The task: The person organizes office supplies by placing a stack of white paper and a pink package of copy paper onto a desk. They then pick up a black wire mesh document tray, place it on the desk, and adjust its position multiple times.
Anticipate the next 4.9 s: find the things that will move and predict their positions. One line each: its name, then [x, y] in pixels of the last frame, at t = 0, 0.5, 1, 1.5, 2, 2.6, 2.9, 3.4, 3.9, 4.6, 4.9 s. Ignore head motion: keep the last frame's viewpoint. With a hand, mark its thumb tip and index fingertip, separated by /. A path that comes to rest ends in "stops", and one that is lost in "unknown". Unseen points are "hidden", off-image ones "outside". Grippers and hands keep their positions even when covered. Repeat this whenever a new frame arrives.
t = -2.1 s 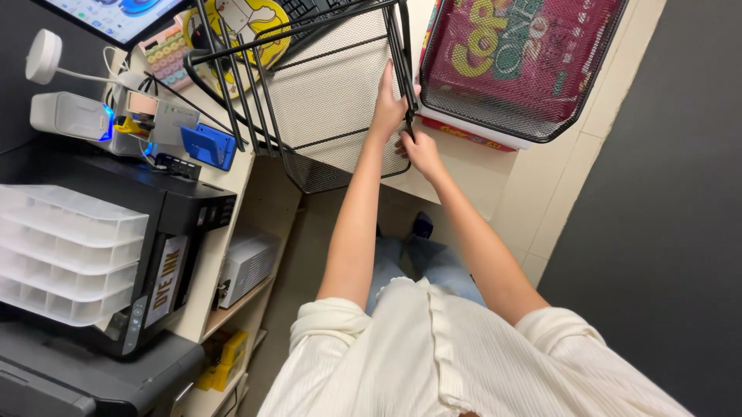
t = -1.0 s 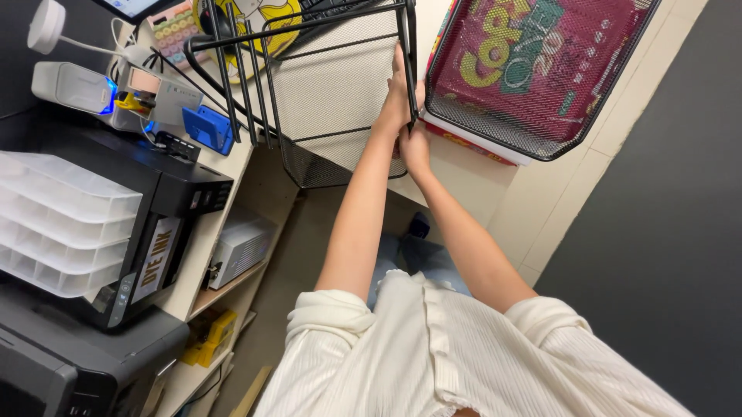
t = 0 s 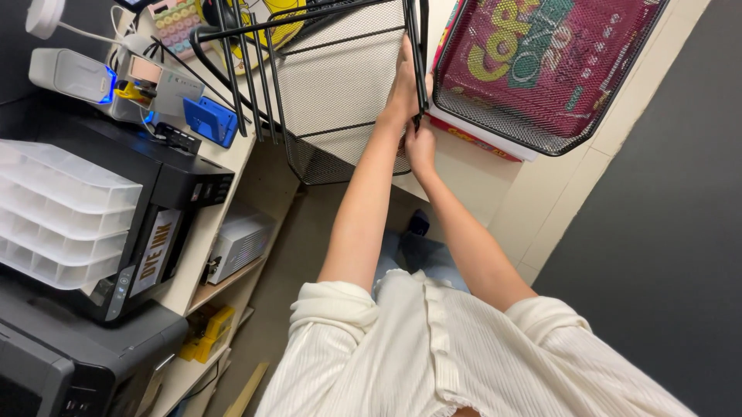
black wire mesh document tray with rack frame: [341, 86] [339, 87] [347, 90] [336, 102] [331, 102] [339, 98] [336, 97] [337, 93] [338, 96] stops
left hand: [420, 71]/[403, 27] [421, 74]/[403, 30] [355, 166]/[360, 155] [288, 155]/[260, 130] [282, 122]/[266, 98] [275, 105]/[269, 81] [272, 105]/[265, 79] [276, 105]/[270, 84] [265, 96]/[265, 77] [267, 96]/[267, 87] [275, 111]/[261, 96]
right hand: [409, 119]/[410, 121] [408, 119]/[412, 117] [414, 118]/[418, 126] [354, 182]/[359, 164] [278, 179]/[286, 147] [303, 169]/[292, 137] [304, 172]/[292, 140] [300, 167]/[296, 138] [298, 163]/[287, 132] [291, 177]/[286, 141] [378, 167]/[387, 143]

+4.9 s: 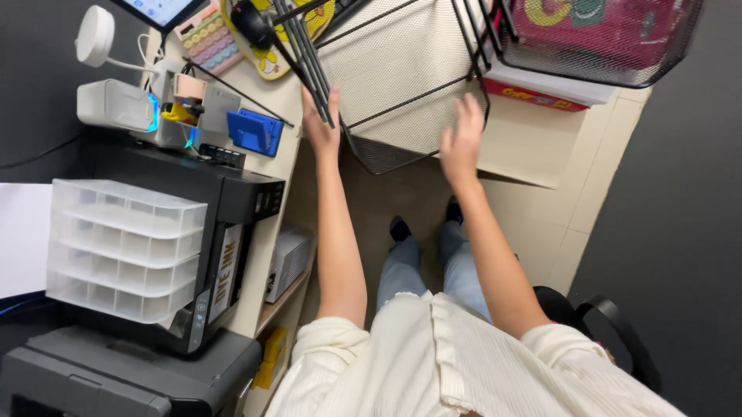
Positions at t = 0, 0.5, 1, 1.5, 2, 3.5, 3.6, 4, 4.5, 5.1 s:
black wire mesh document tray with rack frame: [394, 65] [402, 62] [404, 59] [400, 57] [403, 60] [398, 71] [397, 72] [411, 66] [414, 56] [417, 61]
left hand: [336, 90]/[318, 79] [459, 119]/[430, 94] [506, 22]/outside [486, 13]/outside [480, 16]/outside [364, 160]/[341, 152] [367, 155]/[338, 146] [365, 137]/[342, 121] [368, 124]/[350, 115] [370, 128]/[349, 119]
right hand: [447, 130]/[457, 101] [483, 88]/[479, 86] [474, 85]/[467, 88] [470, 77]/[464, 89] [473, 84]/[469, 97] [487, 104]/[489, 96] [487, 107]/[491, 95] [370, 99]/[360, 93] [333, 66]/[329, 45] [333, 62]/[325, 45]

